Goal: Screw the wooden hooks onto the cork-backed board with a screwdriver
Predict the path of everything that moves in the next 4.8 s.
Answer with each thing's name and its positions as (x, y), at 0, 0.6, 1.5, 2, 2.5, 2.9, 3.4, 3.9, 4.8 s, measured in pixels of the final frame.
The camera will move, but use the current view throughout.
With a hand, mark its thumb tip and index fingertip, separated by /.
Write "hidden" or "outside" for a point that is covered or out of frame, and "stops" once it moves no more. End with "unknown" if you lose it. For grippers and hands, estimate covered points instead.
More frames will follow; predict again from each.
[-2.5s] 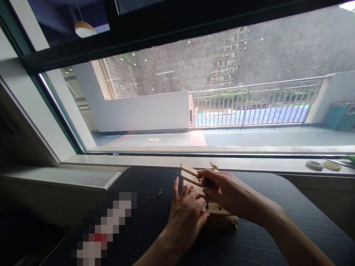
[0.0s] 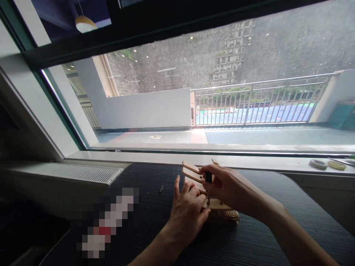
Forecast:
right hand: (206, 182)/(200, 175) (204, 179)/(203, 175) (204, 182)/(201, 174) (208, 180)/(204, 173) (207, 185)/(200, 180) (203, 181)/(204, 178) (204, 178)/(208, 177) (206, 183)/(202, 176) (205, 180)/(203, 175)

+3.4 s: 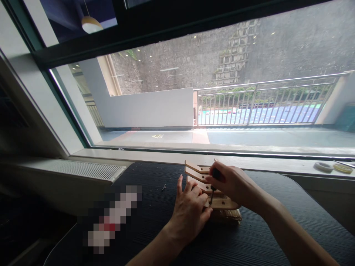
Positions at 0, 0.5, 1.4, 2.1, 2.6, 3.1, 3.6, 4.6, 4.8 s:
black-handled screwdriver: (214, 185) (212, 185) (213, 185) (213, 186) (212, 190) (213, 186) (210, 184) (203, 183) (203, 183)
right hand: (207, 177)/(211, 177) (209, 182)/(205, 176) (208, 179)/(206, 175) (211, 184)/(204, 175) (211, 184)/(201, 176) (208, 178)/(207, 175) (206, 177)/(206, 176) (199, 170)/(200, 170) (198, 169)/(198, 169)

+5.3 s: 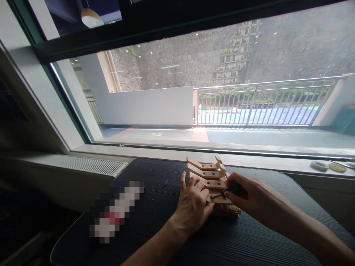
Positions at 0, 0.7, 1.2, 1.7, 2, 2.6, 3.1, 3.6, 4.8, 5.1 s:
black-handled screwdriver: (230, 191) (228, 214) (242, 213) (233, 213) (229, 212) (243, 215) (231, 212) (229, 210) (214, 177) (219, 175)
left hand: (216, 203)/(212, 198) (214, 203)/(212, 199) (214, 204)/(211, 195) (209, 201)/(210, 199) (208, 201)/(209, 200) (209, 201)/(209, 198) (209, 201)/(209, 198) (209, 201)/(209, 198) (210, 188)/(212, 187) (212, 195)/(212, 190)
right hand: (225, 192)/(226, 188) (237, 219)/(232, 218) (232, 212)/(230, 207) (227, 216)/(221, 203) (227, 215)/(220, 203) (231, 214)/(224, 200) (228, 214)/(221, 199) (225, 211)/(215, 198) (214, 170)/(211, 164) (217, 168)/(211, 159)

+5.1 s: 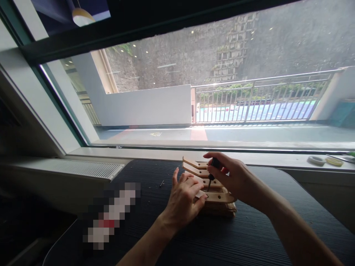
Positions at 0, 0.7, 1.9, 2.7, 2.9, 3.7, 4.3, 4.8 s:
black-handled screwdriver: (212, 175) (208, 180) (206, 180) (208, 180) (207, 181) (208, 181) (207, 180) (206, 178)
left hand: (207, 195)/(207, 190) (203, 198)/(203, 195) stops
right hand: (210, 167)/(204, 159) (206, 172)/(198, 166) (208, 175)/(200, 165) (204, 174)/(202, 166) (206, 174)/(200, 168) (205, 174)/(201, 166) (206, 171)/(202, 166) (206, 171)/(199, 165)

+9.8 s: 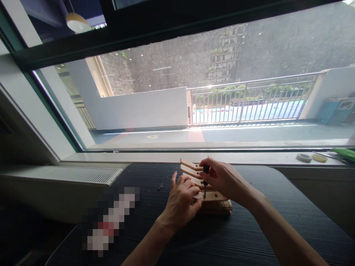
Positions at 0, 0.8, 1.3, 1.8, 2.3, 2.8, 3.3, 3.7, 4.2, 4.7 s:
right hand: (202, 172)/(200, 168) (202, 176)/(196, 171) (202, 174)/(200, 171) (202, 174)/(198, 172) (199, 180)/(191, 175) (201, 175)/(201, 172) (204, 174)/(195, 168) (203, 175)/(192, 166) (204, 173)/(198, 165) (203, 174)/(196, 168)

